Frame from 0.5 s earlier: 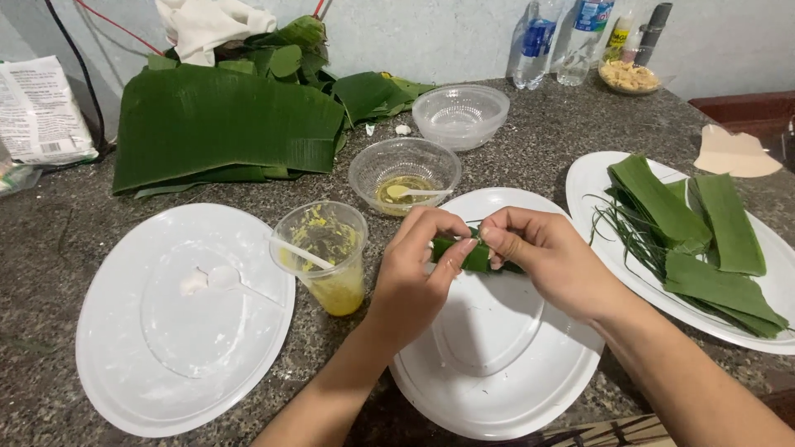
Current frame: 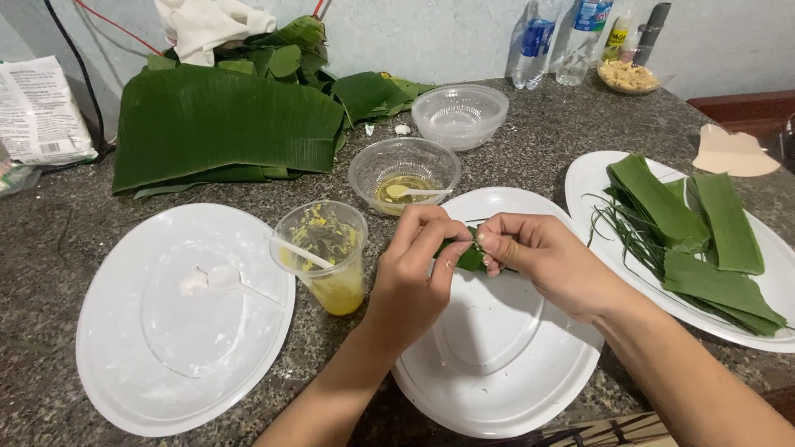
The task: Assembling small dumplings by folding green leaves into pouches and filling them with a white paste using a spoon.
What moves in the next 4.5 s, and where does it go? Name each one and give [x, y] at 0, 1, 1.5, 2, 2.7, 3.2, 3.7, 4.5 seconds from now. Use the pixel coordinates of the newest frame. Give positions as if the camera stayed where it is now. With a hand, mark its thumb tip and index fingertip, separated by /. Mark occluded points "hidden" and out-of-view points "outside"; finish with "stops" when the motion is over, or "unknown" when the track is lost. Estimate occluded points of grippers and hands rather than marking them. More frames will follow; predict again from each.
left hand: [460, 235]/[464, 241] [464, 238]/[462, 244] [469, 242]/[471, 240] [468, 243]/[465, 245] [461, 248]/[460, 249] [459, 254]/[458, 253] [452, 254]/[448, 259] [449, 245]/[451, 250]
right hand: [481, 235]/[479, 257] [480, 240]/[484, 261] [480, 235]/[481, 258] [477, 238]/[476, 255] [473, 239]/[472, 259] [469, 247]/[473, 262] [464, 246]/[463, 265] [467, 251]/[467, 258]

